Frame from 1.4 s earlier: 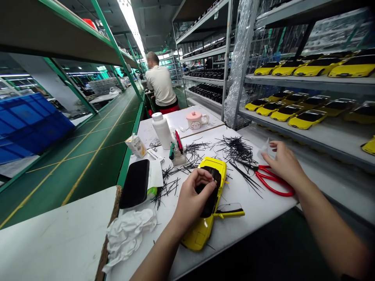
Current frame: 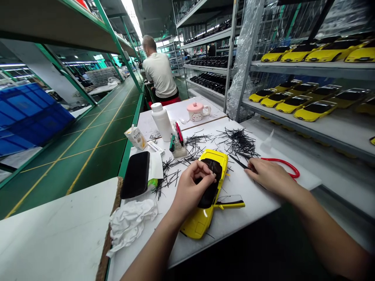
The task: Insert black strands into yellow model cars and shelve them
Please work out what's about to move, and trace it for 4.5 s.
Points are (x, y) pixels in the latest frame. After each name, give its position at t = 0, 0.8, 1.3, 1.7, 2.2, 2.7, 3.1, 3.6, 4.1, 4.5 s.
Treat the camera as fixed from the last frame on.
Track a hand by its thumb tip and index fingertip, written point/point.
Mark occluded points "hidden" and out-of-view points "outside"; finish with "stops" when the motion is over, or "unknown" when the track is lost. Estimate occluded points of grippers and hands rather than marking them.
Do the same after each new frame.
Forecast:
thin black strand: hidden hidden (219, 145) (222, 171) (222, 177) (222, 178) (222, 178) (222, 176) (224, 179) (225, 182)
left hand: (215, 175)/(208, 175) (210, 193)/(213, 194) (214, 186)/(212, 187) (218, 179)/(209, 183) (220, 180)/(211, 185) (220, 181)/(212, 186) (221, 181)/(212, 186) (223, 183)/(213, 185) (212, 185)/(213, 184) (215, 185)/(217, 184)
right hand: (247, 169)/(252, 173) (219, 151)/(220, 151) (221, 147)/(221, 151) (222, 167)/(225, 171) (223, 176)/(226, 178) (223, 176)/(225, 178) (223, 179)/(227, 181) (222, 179)/(225, 181) (227, 178)/(232, 182) (228, 183)/(233, 187)

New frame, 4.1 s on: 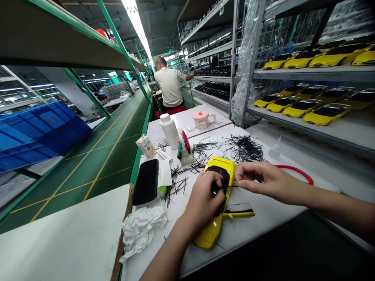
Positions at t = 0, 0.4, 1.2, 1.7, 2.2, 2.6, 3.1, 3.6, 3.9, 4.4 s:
red-handled scissors: (288, 171) (288, 171) (288, 171) (288, 171) (288, 171) (288, 171) (288, 171) (288, 171) (288, 171) (278, 177)
thin black strand: (233, 186) (234, 188) (240, 187) (241, 190) (235, 197) (229, 201) (228, 201) (232, 198) (234, 194) (236, 184)
left hand: (221, 192)/(222, 191) (224, 191)/(226, 191) (224, 189)/(225, 186) (221, 190)/(224, 183) (220, 191)/(223, 183) (215, 186)/(213, 178) (216, 186)/(215, 178) (228, 199)/(234, 197) (232, 197)/(230, 195) (226, 189)/(221, 192)
right hand: (236, 185)/(240, 189) (236, 189)/(242, 193) (235, 187)/(232, 191) (235, 197)/(235, 198) (235, 201)/(231, 203) (233, 203)/(226, 205) (234, 204)/(226, 205) (236, 200)/(233, 204) (238, 195)/(234, 197) (268, 177)/(261, 170)

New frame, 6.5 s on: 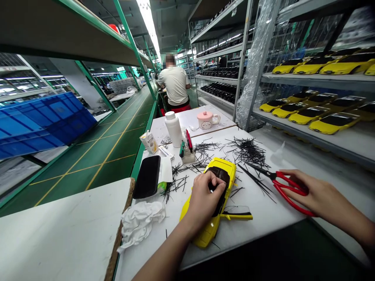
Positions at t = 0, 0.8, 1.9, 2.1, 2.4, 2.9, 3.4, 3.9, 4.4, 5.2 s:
small translucent glue bottle: (278, 155) (270, 176) (238, 181) (239, 181) (248, 180) (283, 158) stops
black tweezers: (254, 178) (254, 178) (254, 178) (254, 178) (254, 178) (254, 178) (260, 170) hidden hidden (258, 183)
left hand: (222, 185)/(213, 188) (218, 183)/(212, 186) (219, 183)/(213, 189) (219, 183)/(212, 189) (218, 183)/(212, 189) (216, 184)/(211, 187) (227, 187)/(221, 194) (225, 187)/(218, 193) (225, 186)/(217, 192) (215, 184)/(211, 186)
right hand: (281, 191)/(276, 176) (255, 170)/(253, 171) (226, 179)/(231, 187) (226, 179)/(231, 189) (232, 177)/(235, 186) (277, 160)/(272, 155) (257, 180)/(257, 177) (258, 180)/(257, 176) (252, 184)/(251, 180) (249, 194)/(246, 193)

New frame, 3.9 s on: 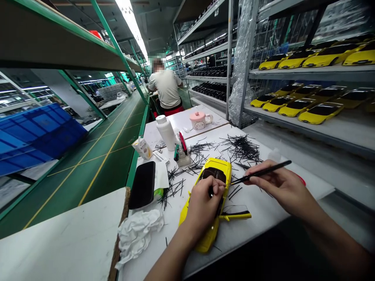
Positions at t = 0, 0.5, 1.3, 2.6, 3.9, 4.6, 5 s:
black tweezers: (261, 172) (256, 176) (247, 190) (233, 190) (237, 189) (235, 187) (228, 187)
left hand: (221, 188)/(214, 195) (222, 187)/(214, 194) (211, 186)/(207, 189) (210, 185)/(209, 187) stops
right hand: (252, 179)/(251, 174) (247, 183)/(245, 178) (245, 194)/(242, 192) (238, 193)/(237, 191) (238, 193)/(236, 189) (233, 193)/(231, 191) (228, 192)/(225, 192)

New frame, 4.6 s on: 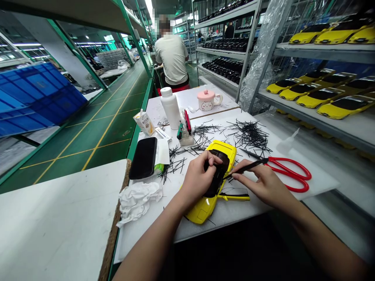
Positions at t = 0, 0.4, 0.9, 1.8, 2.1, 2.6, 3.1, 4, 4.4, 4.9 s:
black tweezers: (244, 168) (236, 167) (236, 165) (239, 164) (233, 169) (246, 162) (247, 160) (254, 169) stops
thin black strand: hidden hidden hidden hidden hidden hidden hidden (202, 109) (249, 145) (238, 165)
left hand: (213, 166)/(211, 167) (213, 167)/(211, 168) (214, 167)/(212, 169) (213, 167)/(211, 168) (213, 167)/(211, 168) (213, 167)/(211, 168) (211, 167)/(214, 165) (222, 181)/(224, 167) (214, 168)/(221, 160) (214, 167)/(221, 160)
right hand: (234, 176)/(232, 174) (229, 175)/(226, 174) (228, 170)/(227, 169) (230, 171)/(228, 170) (228, 177)/(226, 177) (234, 169)/(233, 168) (245, 162)/(251, 164) (202, 93)/(205, 104) (253, 136)/(255, 147) (242, 158)/(244, 164)

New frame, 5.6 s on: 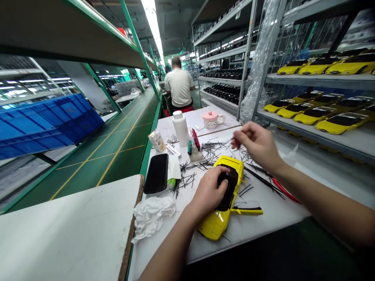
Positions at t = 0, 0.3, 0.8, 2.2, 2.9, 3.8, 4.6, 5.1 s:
black tweezers: (261, 180) (261, 180) (261, 180) (261, 180) (261, 180) (285, 185) (262, 193) (263, 193)
thin black strand: (232, 144) (193, 131) hidden hidden hidden hidden hidden hidden
left hand: (225, 182)/(231, 173) (224, 185)/(230, 175) (225, 184)/(231, 174) (230, 184)/(231, 171) (232, 194)/(235, 172) (239, 199)/(235, 171) (240, 208)/(237, 173) (241, 208)/(236, 173)
right hand: (233, 134)/(237, 139) (191, 136)/(196, 139) (202, 132)/(201, 136) (234, 184)/(227, 163) (235, 185)/(227, 163) (265, 189)/(265, 187) (246, 190)/(248, 195) (246, 191)/(248, 194)

